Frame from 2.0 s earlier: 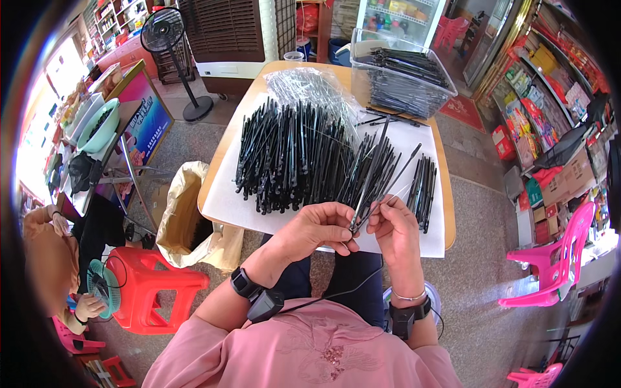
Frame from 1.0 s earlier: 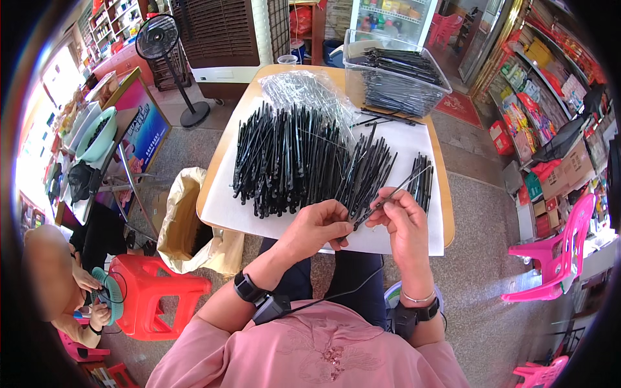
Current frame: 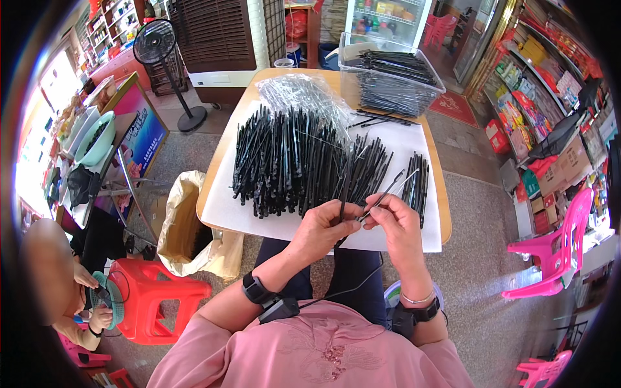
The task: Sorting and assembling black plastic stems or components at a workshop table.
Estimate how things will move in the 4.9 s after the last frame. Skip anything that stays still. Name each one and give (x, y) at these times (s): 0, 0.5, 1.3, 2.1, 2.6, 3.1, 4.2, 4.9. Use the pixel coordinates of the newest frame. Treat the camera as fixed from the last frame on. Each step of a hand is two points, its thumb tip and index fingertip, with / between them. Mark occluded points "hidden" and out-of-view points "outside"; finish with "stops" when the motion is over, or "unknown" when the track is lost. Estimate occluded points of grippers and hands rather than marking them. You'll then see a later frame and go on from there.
black hinged rib: (361, 202) (355, 195) (412, 185) hidden hidden hidden hidden hidden
black hinged rib: hidden hidden hidden (353, 173) (366, 178) (385, 192) (399, 212) (363, 168)
thin silver wire: hidden hidden (384, 210) (391, 183) hidden hidden (378, 200) (410, 191)
left hand: (356, 225)/(359, 216) (362, 225)/(361, 221) (360, 222)/(359, 213) (351, 195)/(343, 196) (336, 207)/(339, 205) (343, 216)/(342, 210) (348, 220)/(349, 212) (345, 215)/(354, 206)
right hand: (375, 209)/(368, 204) (373, 201)/(368, 198) (402, 192)/(412, 189) (386, 203)/(392, 196) (382, 205)/(388, 209) (388, 213)/(389, 204) (387, 192)/(383, 190) (427, 190)/(423, 188)

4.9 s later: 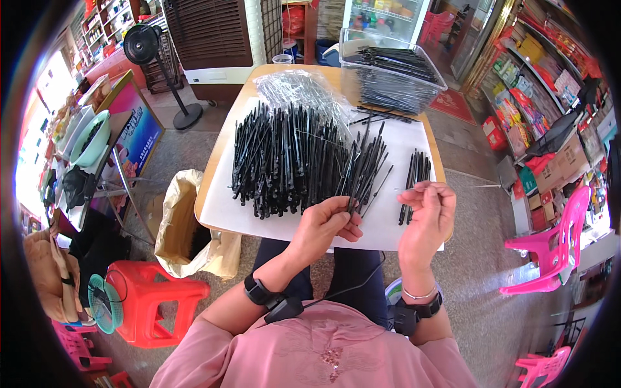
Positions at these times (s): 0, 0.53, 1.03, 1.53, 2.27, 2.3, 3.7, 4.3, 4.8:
black hinged rib: (366, 167) (380, 197) (383, 202) (388, 214) (385, 211) (384, 211) (375, 208) (385, 195) (428, 181)
thin silver wire: (417, 191) (388, 202) (390, 212) (400, 198) (403, 197) (409, 190) (408, 193) hidden hidden
left hand: (348, 214)/(357, 205) (356, 221)/(367, 218) (358, 228)/(368, 224) (353, 224)/(360, 221) (368, 222)/(367, 226) (366, 221)/(366, 225) (372, 226)/(374, 227) (373, 228)/(374, 227) (371, 237)/(371, 226)
right hand: (431, 189)/(427, 187) (398, 198)/(393, 197) (390, 202)/(385, 200) (393, 205)/(390, 199) (390, 211)/(385, 211) (391, 209)/(385, 211) (388, 210)/(386, 214) (405, 200)/(395, 199) (414, 192)/(423, 186)

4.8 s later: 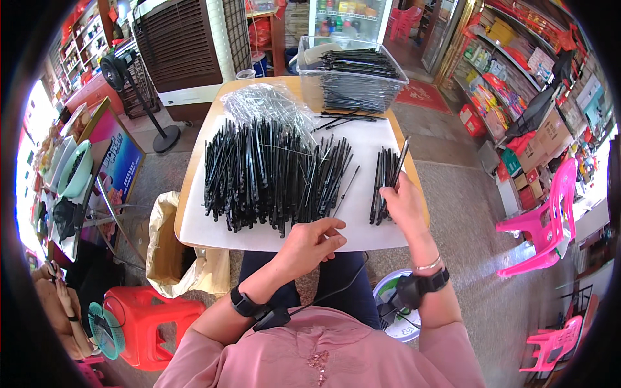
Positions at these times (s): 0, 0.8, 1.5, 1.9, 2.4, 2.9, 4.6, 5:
black hinged rib: (345, 192) (337, 216) (296, 189) (250, 149) (243, 147) (317, 168) (339, 194) (345, 201)
thin silver wire: hidden hidden hidden (301, 136) (338, 121) (373, 203) (347, 210) (347, 226)
left hand: (341, 239)/(342, 229) (328, 239)/(326, 230) (285, 233)/(289, 226) (255, 209)/(258, 200) (256, 205)/(258, 198) (309, 221)/(312, 210) (322, 242)/(326, 228) (323, 246)/(328, 233)
right hand: (383, 189)/(392, 182) (346, 230)/(342, 228) (332, 194)/(334, 183) (309, 150)/(308, 149) (343, 147)/(338, 143) (372, 203)/(367, 201) (349, 207)/(343, 205) (344, 210)/(338, 209)

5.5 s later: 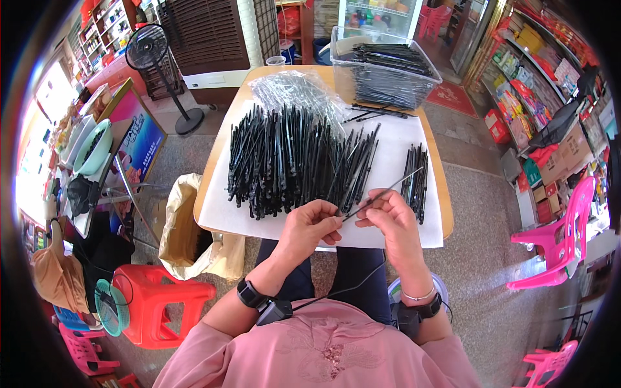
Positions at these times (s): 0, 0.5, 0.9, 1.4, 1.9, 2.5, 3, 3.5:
black hinged rib: (374, 200) (367, 206) (361, 204) (359, 205) (376, 196) (403, 180) hidden hidden
black hinged rib: hidden hidden hidden hidden hidden (366, 172) (363, 183) (360, 195)
left hand: (338, 220)/(340, 218) (353, 225)/(351, 226) (351, 226)/(350, 227) (354, 225)/(356, 222) (369, 231)/(368, 221) (357, 246)/(361, 237) (348, 232)/(349, 222) (348, 232)/(353, 232)
right hand: (375, 204)/(370, 199) (366, 213)/(362, 211) (374, 209)/(362, 206) (371, 211)/(365, 212) (382, 196)/(376, 196) (396, 173)/(407, 160) (370, 185)/(376, 173) (367, 198)/(369, 190)

